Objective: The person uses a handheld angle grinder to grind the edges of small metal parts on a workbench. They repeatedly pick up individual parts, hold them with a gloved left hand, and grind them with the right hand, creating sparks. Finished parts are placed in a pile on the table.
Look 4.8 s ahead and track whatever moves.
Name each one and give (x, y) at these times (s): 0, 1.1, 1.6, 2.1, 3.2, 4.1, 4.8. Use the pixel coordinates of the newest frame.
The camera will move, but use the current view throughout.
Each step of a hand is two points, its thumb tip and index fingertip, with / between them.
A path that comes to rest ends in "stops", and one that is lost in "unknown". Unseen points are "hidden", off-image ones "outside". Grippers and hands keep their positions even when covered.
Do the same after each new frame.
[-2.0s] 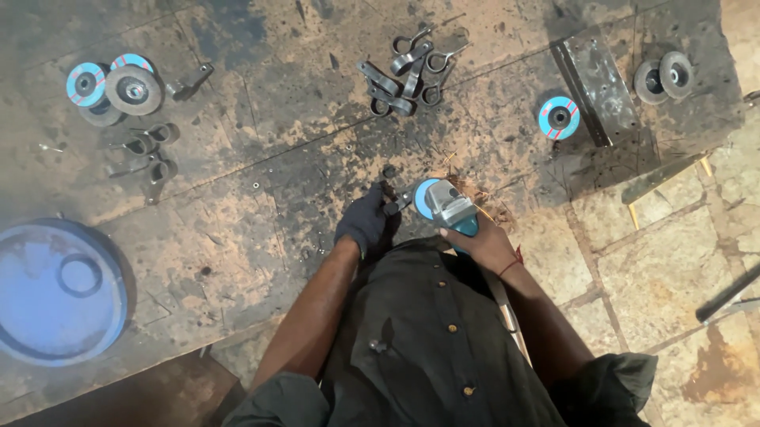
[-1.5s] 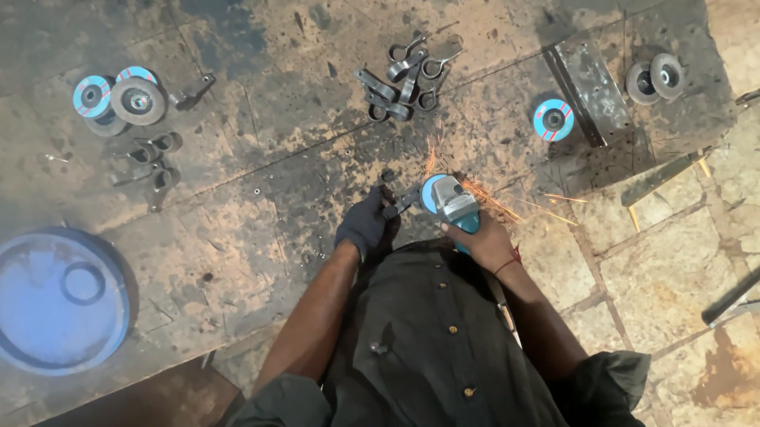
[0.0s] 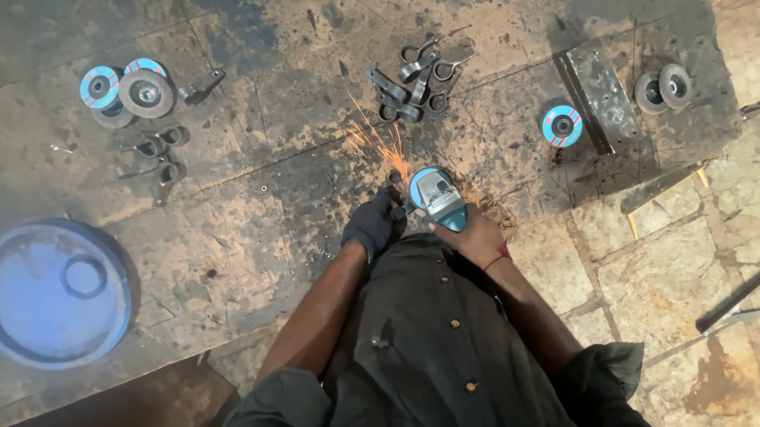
teal angle grinder with blue disc: (439, 199) (441, 200) (476, 203) (477, 209) (494, 202) (469, 190) (434, 195)
small looped metal clamp: (399, 192) (399, 194) (387, 118) hidden (356, 49) stops
small looped metal clamp: (167, 180) (167, 180) (167, 180) (167, 180) (234, 195) (303, 208) (363, 197)
left hand: (398, 211)/(395, 198) (393, 202)/(393, 196) (366, 130)/(378, 133) (371, 131)/(355, 132) (244, 183)/(235, 195) (304, 210)/(291, 197) (371, 208)/(361, 189)
right hand: (434, 229)/(465, 216) (436, 230)/(465, 216) (463, 231)/(487, 220) (469, 241)/(488, 227) (485, 231)/(505, 217) (459, 219)/(484, 208) (431, 228)/(457, 213)

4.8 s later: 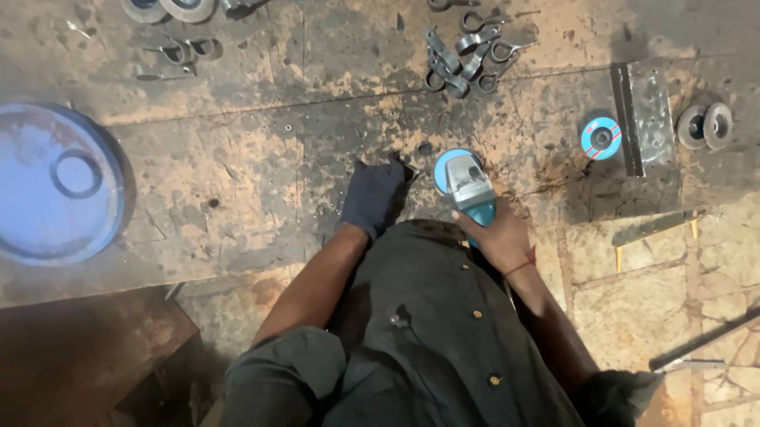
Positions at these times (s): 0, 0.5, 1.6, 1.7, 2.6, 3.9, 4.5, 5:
teal angle grinder with blue disc: (467, 185) (450, 181) (449, 185) (446, 186) stops
left hand: (401, 181)/(395, 159) (400, 181)/(392, 158) (403, 187)/(402, 176) (399, 187)/(402, 182) (402, 185)/(399, 174) (403, 181)/(396, 167) (403, 184)/(398, 172) (399, 182)/(395, 159)
right hand: (457, 216)/(483, 208) (442, 212)/(473, 200) (441, 216)/(470, 199) (441, 218)/(470, 200) (440, 219)/(469, 203) (438, 221)/(465, 203) (439, 223)/(467, 206) (437, 221)/(463, 201)

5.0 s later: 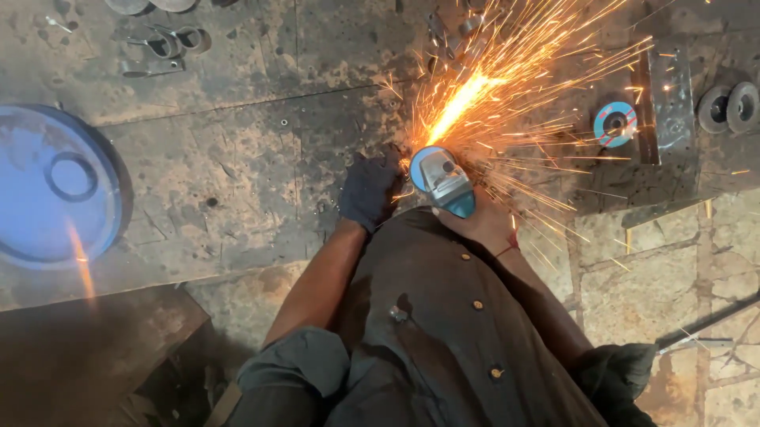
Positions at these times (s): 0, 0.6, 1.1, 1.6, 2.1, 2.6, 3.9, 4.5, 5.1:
teal angle grinder with blue disc: (443, 179) (446, 178) (446, 177) (451, 175) (452, 173) (451, 176) (450, 176) (449, 172) (490, 166)
small looped metal clamp: (401, 164) (404, 163) (404, 161) (407, 163) (405, 163) (406, 167) (405, 164) (407, 164) (412, 177)
left hand: (398, 174)/(393, 151) (403, 173)/(396, 148) (400, 173)/(401, 152) (403, 173)/(394, 150) (397, 172)/(395, 154) (405, 170)/(403, 170) (399, 178)/(394, 153) (402, 179)/(397, 159) (405, 179)/(407, 166)
right hand: (438, 213)/(463, 191) (439, 214)/(461, 186) (440, 213)/(466, 188) (443, 212)/(478, 191) (444, 205)/(476, 193) (442, 211)/(470, 191) (442, 210)/(476, 185) (443, 203)/(479, 186) (473, 195)/(500, 183)

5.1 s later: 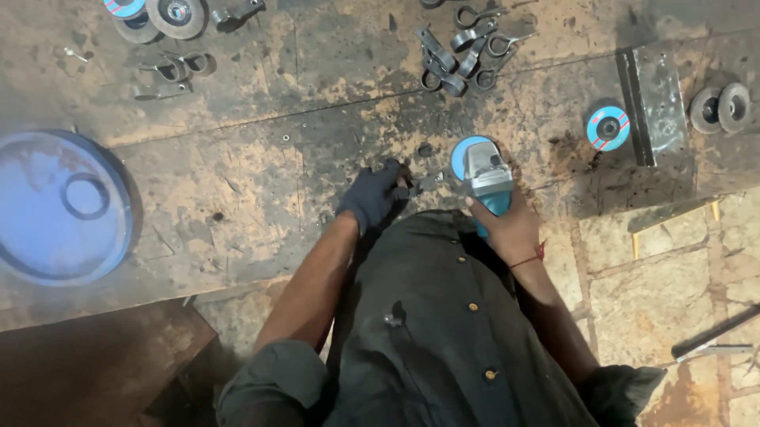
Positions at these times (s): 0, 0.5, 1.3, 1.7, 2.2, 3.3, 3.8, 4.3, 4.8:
teal angle grinder with blue disc: (486, 172) (470, 178) (450, 175) (449, 176) (451, 172) (456, 175) (449, 181) stops
small looped metal clamp: (410, 185) (414, 177) (408, 178) (408, 178) (411, 176) (403, 169) stops
left hand: (403, 188)/(405, 174) (410, 178)/(404, 175) (413, 183)/(400, 173) (409, 186)/(400, 176) (414, 180)/(405, 164) (393, 185)/(397, 172) (406, 180)/(401, 168) (401, 171)/(401, 168) (400, 169)/(398, 163)
right hand: (470, 200)/(496, 188) (458, 208)/(486, 202) (443, 206)/(475, 190) (441, 203)/(468, 185) (440, 204)/(472, 188) (446, 206)/(478, 197) (443, 213)/(471, 195) stops

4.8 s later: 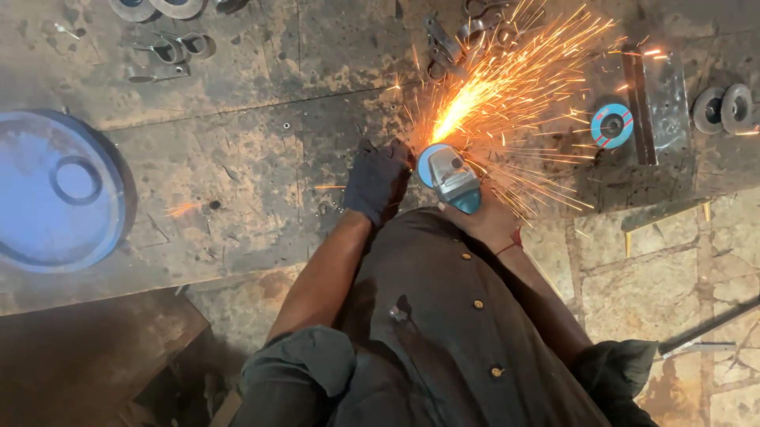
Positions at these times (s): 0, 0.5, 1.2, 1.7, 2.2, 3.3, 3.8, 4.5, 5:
teal angle grinder with blue disc: (450, 177) (450, 177) (450, 175) (453, 171) (455, 173) (447, 175) (451, 175) (453, 171) (481, 171)
small looped metal clamp: (410, 159) (411, 156) (411, 156) (412, 160) (412, 161) (408, 160) (412, 159) (414, 162) (421, 170)
left hand: (405, 163)/(403, 157) (408, 167)/(410, 154) (407, 166)/(409, 152) (405, 167)/(405, 157) (409, 168)/(410, 158) (401, 165)/(400, 149) (407, 170)/(410, 161) (407, 173)/(409, 159) (416, 184)/(415, 168)
right hand: (443, 209)/(471, 189) (443, 210)/(468, 190) (443, 208)/(469, 189) (445, 205)/(475, 188) (446, 206)/(475, 191) (440, 209)/(466, 183) (442, 207)/(471, 188) (446, 204)/(476, 188) (467, 197)/(494, 196)

